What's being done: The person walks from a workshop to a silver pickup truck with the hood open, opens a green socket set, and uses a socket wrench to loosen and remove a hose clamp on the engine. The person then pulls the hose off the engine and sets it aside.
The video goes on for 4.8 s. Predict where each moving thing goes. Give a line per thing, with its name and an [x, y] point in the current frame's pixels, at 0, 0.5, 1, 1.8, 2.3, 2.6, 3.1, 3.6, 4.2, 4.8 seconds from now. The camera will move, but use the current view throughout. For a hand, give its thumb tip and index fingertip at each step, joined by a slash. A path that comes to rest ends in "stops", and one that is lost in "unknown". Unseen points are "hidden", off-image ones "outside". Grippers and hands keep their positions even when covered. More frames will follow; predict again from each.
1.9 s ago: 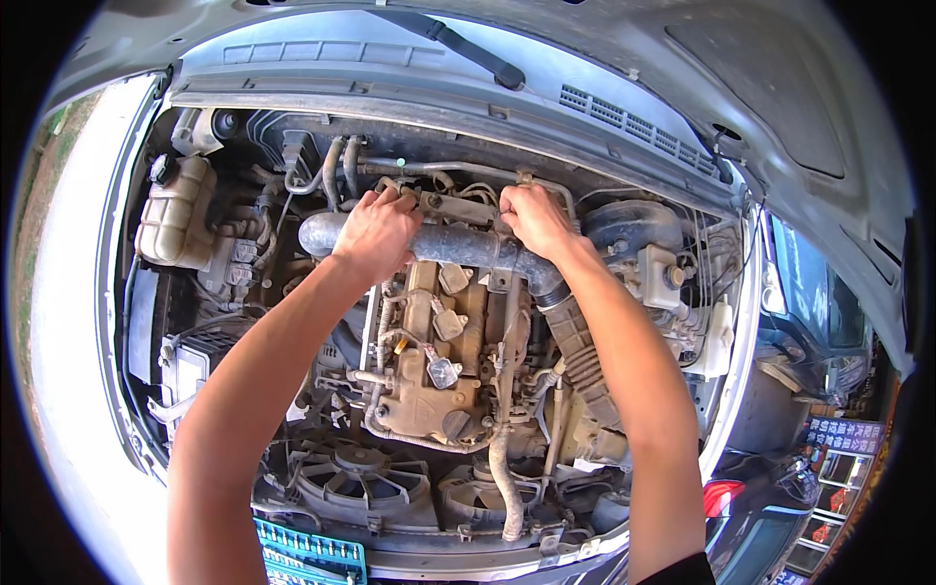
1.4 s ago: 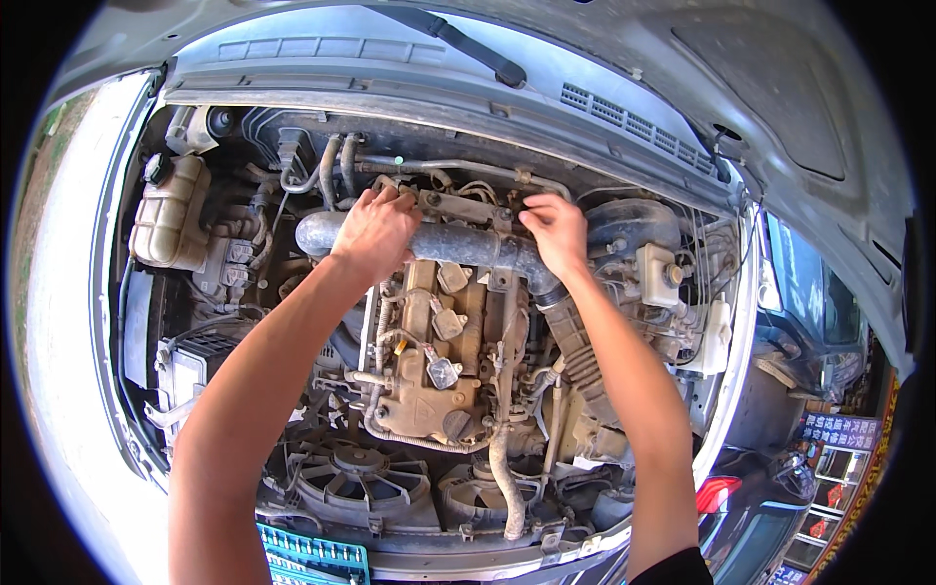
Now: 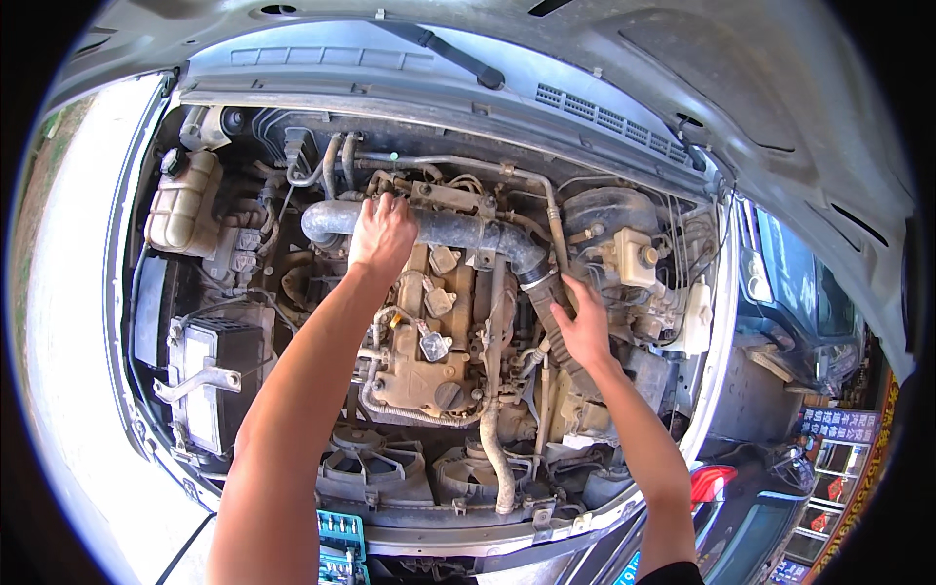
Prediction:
gray curved air intake hose: [442, 228] [437, 227] [437, 226] [421, 221] [423, 225] [426, 224] [429, 225] [438, 226] [440, 219] [444, 223]
left hand: [399, 231]/[399, 222] [405, 227]/[403, 224] [405, 229]/[404, 223] [417, 223]/[417, 221] [409, 223]/[412, 220] [403, 227]/[406, 222] [404, 225]/[407, 221] [412, 223]/[414, 207] [406, 234]/[419, 205] [409, 234]/[426, 201]
right hand: [556, 306]/[567, 277] [561, 327]/[576, 304] [522, 292]/[546, 254] [500, 260]/[503, 212] [495, 258]/[502, 212] [500, 251]/[502, 208] [502, 229]/[504, 200] [510, 269]/[535, 224] [522, 279]/[538, 238] [537, 294]/[556, 252]

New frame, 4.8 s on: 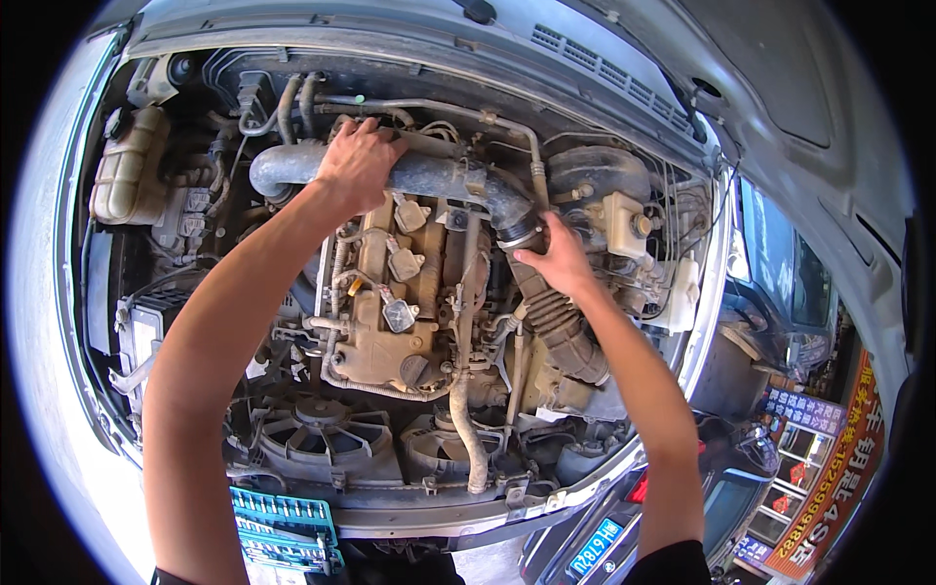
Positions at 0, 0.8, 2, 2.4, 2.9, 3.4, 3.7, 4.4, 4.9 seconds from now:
gray curved air intake hose: [414, 174] [411, 184] [365, 146] [363, 142] [366, 122] [370, 101] [372, 111] [388, 112] [391, 127]
left hand: [373, 186]/[393, 150] [363, 194]/[388, 157] [253, 191]/[237, 167] [290, 163]/[272, 124] [287, 139]/[275, 104] [285, 138]/[266, 108] [288, 149]/[267, 121] [304, 134]/[283, 96] [299, 173]/[283, 134]
right hand: [516, 257]/[537, 211] [492, 261]/[523, 228] [504, 218]/[529, 204] [493, 214]/[523, 187] [525, 177]/[522, 190] [538, 88]/[538, 110] [543, 106]/[541, 126] [545, 130]/[546, 152] [540, 149]/[553, 152]

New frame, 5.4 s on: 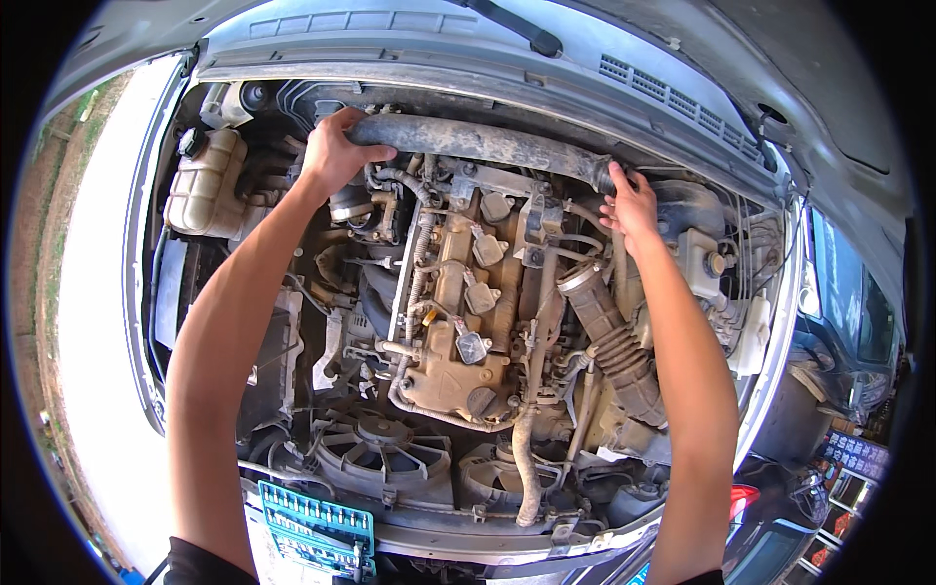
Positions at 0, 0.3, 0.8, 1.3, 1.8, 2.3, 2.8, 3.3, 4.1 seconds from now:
black-handled socket wrench: [358, 563] [358, 563] [358, 563] [358, 563] [358, 563] [358, 563] [358, 563] [358, 563] [344, 531]
left hand: [387, 153]/[363, 119] [389, 166]/[375, 123] [370, 150]/[344, 120] [468, 503]/[456, 459] [311, 526]/[367, 518] [285, 552]/[285, 543] [314, 557]/[314, 553] [328, 558]/[318, 540] [285, 542]/[274, 530]
right hand: [609, 163]/[618, 171] [609, 177]/[621, 179] [614, 202]/[617, 196] [530, 440]/[490, 425] [369, 562]/[355, 520] [463, 510]/[458, 503] [443, 530]/[440, 520] [419, 571]/[420, 560] [366, 530]/[371, 518]

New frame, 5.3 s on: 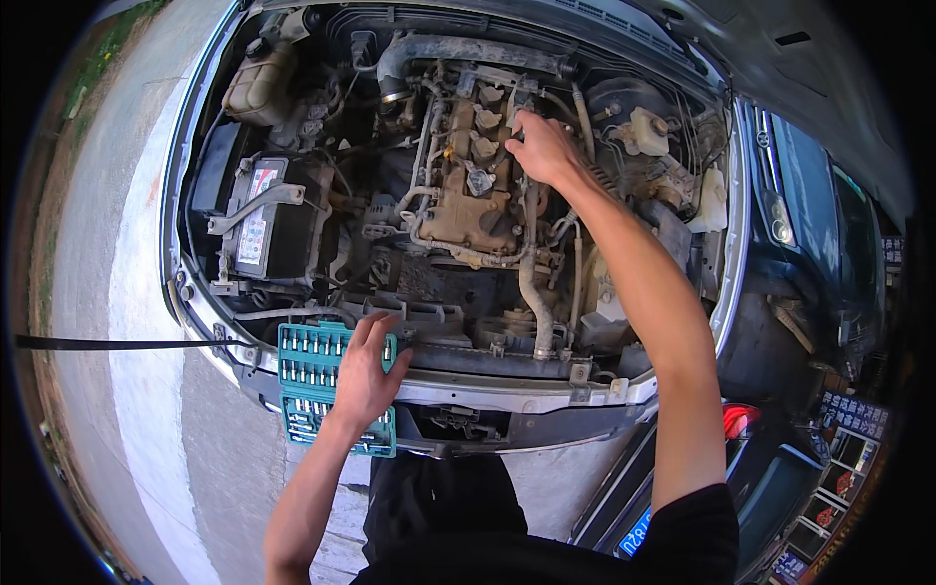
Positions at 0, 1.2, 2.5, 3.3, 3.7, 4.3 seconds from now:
black-handled socket wrench: [518, 136] [524, 142] [516, 119] [517, 114] [498, 111] [509, 118]
left hand: [407, 353]/[396, 317] [537, 159]/[532, 159] [518, 143]/[520, 137] [523, 142]/[518, 138] [511, 138]/[507, 141] [517, 145]/[514, 141]
right hand: [509, 143]/[522, 129] [518, 148]/[535, 145] [519, 118]/[530, 114] [522, 104]/[535, 107] [496, 106]/[515, 106] [533, 124]/[526, 125]

